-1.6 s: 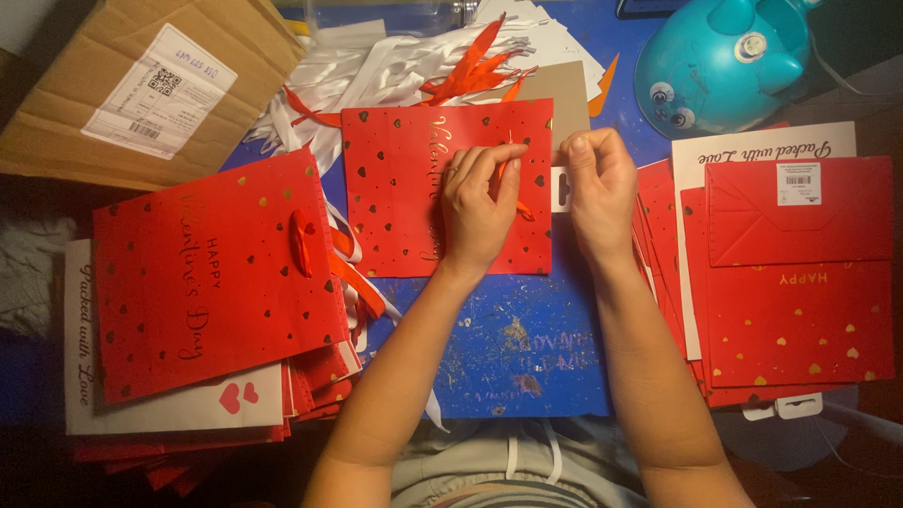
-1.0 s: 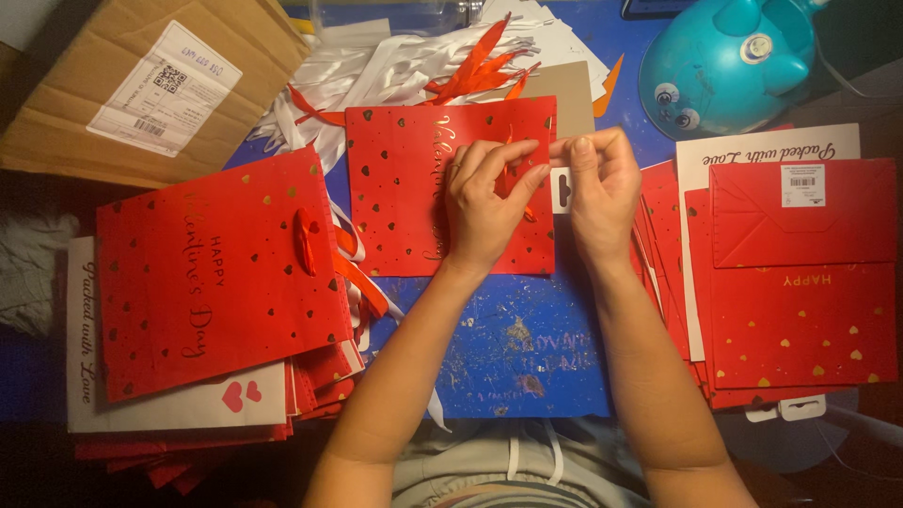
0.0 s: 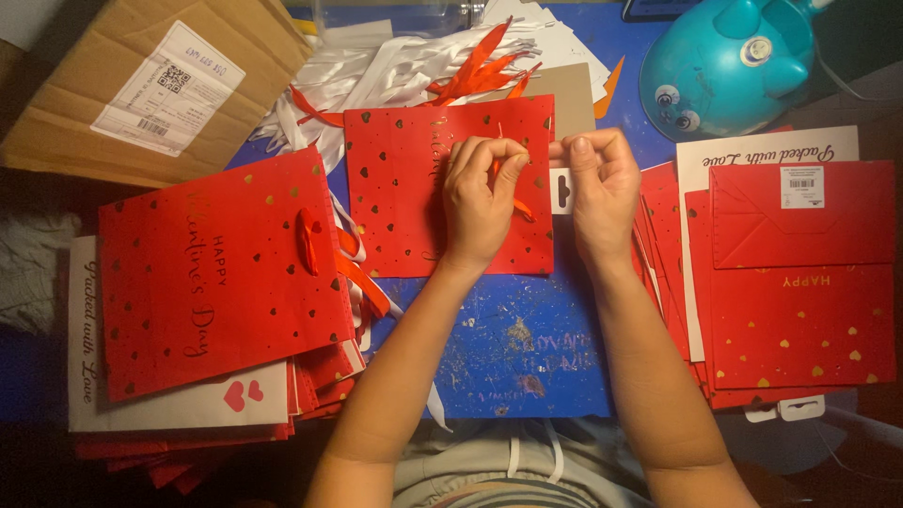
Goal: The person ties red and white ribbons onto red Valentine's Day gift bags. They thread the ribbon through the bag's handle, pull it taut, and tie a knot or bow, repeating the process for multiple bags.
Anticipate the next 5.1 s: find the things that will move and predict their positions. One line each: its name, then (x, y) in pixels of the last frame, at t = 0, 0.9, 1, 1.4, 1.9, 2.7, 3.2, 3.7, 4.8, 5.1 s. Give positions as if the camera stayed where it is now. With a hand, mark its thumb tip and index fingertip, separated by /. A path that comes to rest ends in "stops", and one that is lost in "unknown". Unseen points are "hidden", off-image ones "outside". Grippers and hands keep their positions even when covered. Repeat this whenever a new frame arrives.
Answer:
red satin ribbon: (515, 202) (510, 198) (510, 198) (522, 209) (496, 197) (518, 211) (519, 217) (519, 222) (532, 162) (537, 158)
left hand: (526, 154)/(516, 155) (505, 145)/(504, 144) (505, 145)/(505, 140) (533, 163)/(524, 163) (478, 138)/(471, 141) (514, 168)/(514, 160) (515, 174)/(509, 174) (521, 168)/(503, 178) (516, 160)/(493, 186) (514, 157)/(486, 185)
right hand: (580, 140)/(569, 145) (564, 147)/(565, 137) (563, 148)/(565, 137) (563, 149)/(566, 135) (558, 152)/(560, 137) (544, 159)/(543, 134) (532, 170)/(528, 152) (529, 170)/(525, 171) (516, 174)/(530, 137) (516, 178)/(516, 170)

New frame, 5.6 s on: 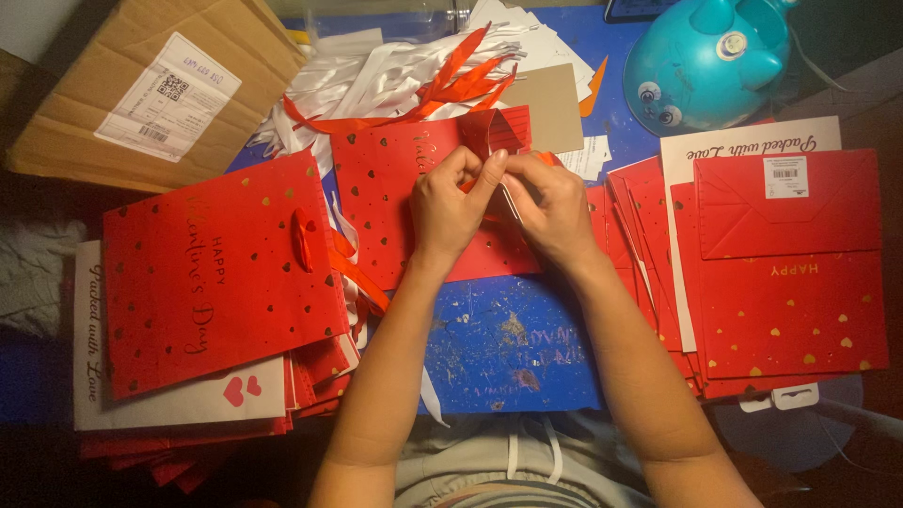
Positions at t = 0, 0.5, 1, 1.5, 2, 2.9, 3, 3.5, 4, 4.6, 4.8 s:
red Valentine's gift bag: (436, 196) (437, 195) (437, 193) (440, 192) (440, 193) (444, 194) (446, 192) (443, 168) (442, 170) (469, 143) (481, 111)
red satin ribbon: (536, 159) (487, 185) (488, 183) (492, 187) (500, 187) (521, 178) (522, 177) (558, 153) (533, 164) (527, 219) (606, 222)
left hand: (501, 155)/(478, 184) (475, 141)/(485, 175) (452, 147)/(482, 159) (465, 147)/(501, 166) (469, 144)/(505, 165) (546, 194)/(512, 150) (559, 227)/(513, 147) (519, 193)/(498, 130) (481, 208)/(483, 161) (474, 183)/(447, 131) (560, 276)/(538, 215)
right hand: (505, 174)/(504, 161) (509, 171)/(507, 162) (515, 168)/(515, 164) (531, 158)/(528, 143) (534, 154)/(534, 145) (547, 147)/(544, 147) (548, 144)/(546, 141) (612, 161)/(552, 132) (525, 204)/(499, 197) (504, 281)/(491, 215) (565, 259)/(560, 240)

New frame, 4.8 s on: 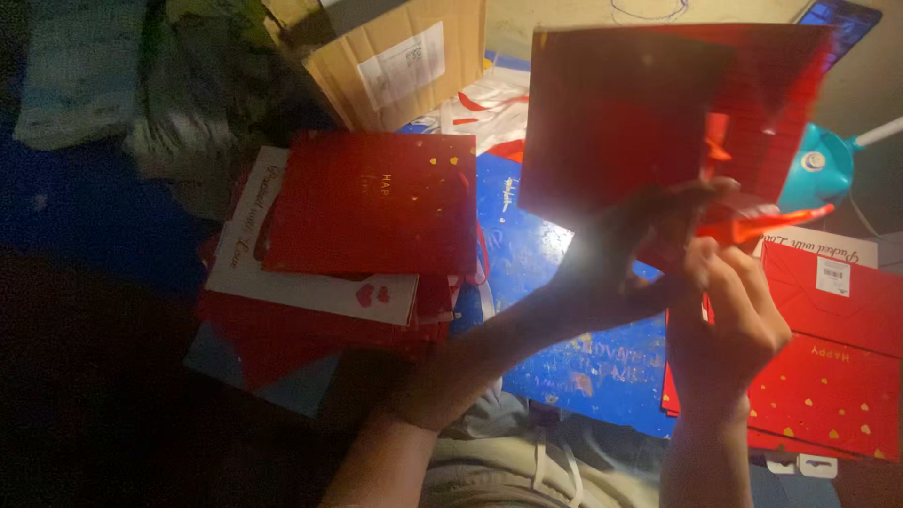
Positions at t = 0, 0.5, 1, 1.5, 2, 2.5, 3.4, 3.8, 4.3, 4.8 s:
red Valentine's gift bag: (656, 134) (375, 209) stops
red satin ribbon: (748, 223) (454, 200) stops
red Valentine's gift bag with barcode: (832, 353) (832, 353) (832, 353) (832, 353) (832, 353) (832, 353) (818, 343) (748, 322) (727, 284) (584, 237)
red satin ribbon: hidden (615, 145) (615, 145) (615, 145) (674, 203) (789, 378) (771, 369) (772, 404) (834, 383) (634, 379)
left hand: (699, 256)/(709, 199) (703, 328)/(752, 321) (603, 170)/(613, 157) (594, 171)/(599, 138) (635, 218)/(638, 211) (625, 221)/(627, 215) (701, 334)/(728, 323) (695, 346)/(728, 334) (699, 310)/(718, 304) (620, 277)/(617, 251)
right hand: (686, 258)/(696, 237) (501, 279)/(498, 247) (497, 343)/(490, 309) (626, 176)/(616, 169) (702, 183)/(676, 172) (865, 361)/(870, 350) (874, 324)/(880, 324) (813, 306)/(818, 303) outside (677, 234)/(659, 237)

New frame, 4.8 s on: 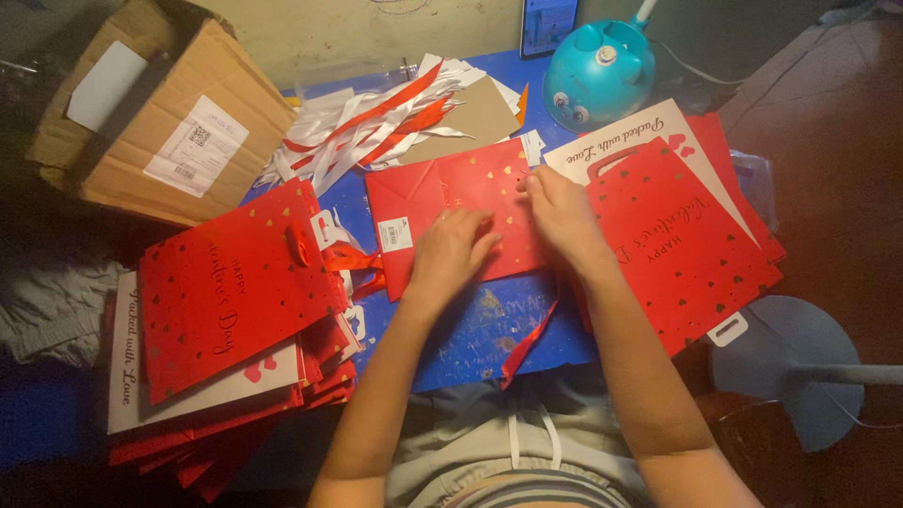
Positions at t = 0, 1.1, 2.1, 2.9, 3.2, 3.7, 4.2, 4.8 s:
red Valentine's gift bag with barcode: (454, 214) (415, 199) stops
red satin ribbon: (543, 322) (504, 264) (507, 267) (498, 251) (505, 243) (459, 182) (448, 184) (452, 186)
left hand: (499, 235)/(488, 213) (464, 175)/(449, 192) (481, 202)/(465, 201) (461, 173)/(449, 176) (456, 162)/(447, 173) (467, 184)/(465, 184) (471, 196)/(464, 190) (473, 195)/(461, 187)
right hand: (529, 173)/(521, 181) (485, 192)/(481, 189) (491, 198)/(489, 194) (483, 184)/(480, 190) (486, 183)/(483, 192) (490, 182)/(495, 202) (485, 187)/(485, 191) (489, 195)/(484, 194)

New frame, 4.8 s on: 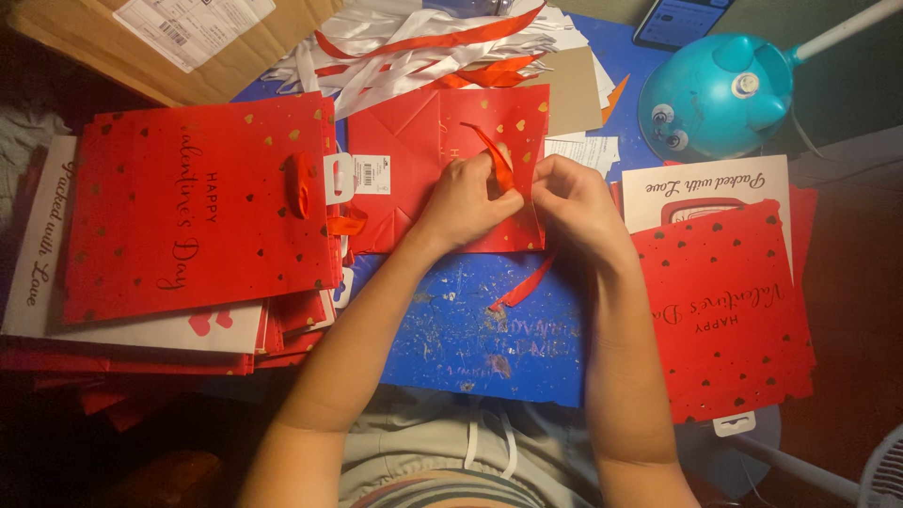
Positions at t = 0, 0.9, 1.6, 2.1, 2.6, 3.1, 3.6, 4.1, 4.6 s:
red satin ribbon: (504, 172) (503, 168) (489, 148) (464, 136) (436, 133) (521, 134) (510, 140) (525, 176) (532, 209)
left hand: (518, 187)/(508, 172) (524, 185)/(517, 175) (521, 169)/(511, 162) (479, 114)/(468, 92) (381, 99)/(389, 77) (496, 146)/(505, 113) (488, 139)/(488, 99) (517, 161)/(524, 145) (518, 179)/(517, 171)
right hand: (533, 190)/(528, 187) (544, 166)/(536, 186) (535, 192)/(524, 181) (533, 185)/(530, 191) (560, 175)/(560, 179) (555, 147)/(565, 126) (554, 147)/(553, 136) (548, 150)/(546, 144) (555, 153)/(561, 132)

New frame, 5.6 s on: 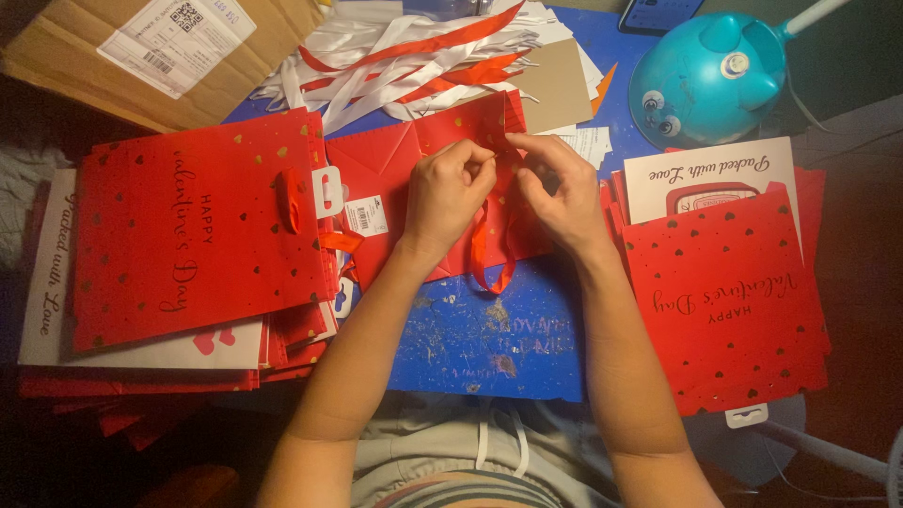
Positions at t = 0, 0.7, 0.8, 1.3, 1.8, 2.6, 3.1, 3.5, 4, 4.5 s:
red satin ribbon: (483, 268) (477, 276) (473, 275) (463, 247) (458, 250) (473, 231) (491, 203) (492, 200) (515, 191) (530, 203)
left hand: (492, 161)/(486, 159) (505, 162)/(501, 166) (507, 157)/(501, 155) (500, 145)/(507, 142) (496, 146)/(505, 143) (502, 158)/(505, 141) (504, 164)/(506, 149) (509, 164)/(510, 145) (503, 164)/(510, 145) (527, 219)/(522, 191)
right hand: (521, 174)/(510, 136) (520, 171)/(512, 153) (519, 166)/(517, 155) (549, 136)/(545, 132) (522, 170)/(518, 126) (522, 160)/(523, 136) (528, 165)/(527, 128) (558, 139)/(556, 134) (542, 155)/(534, 142) (541, 157)/(531, 137)

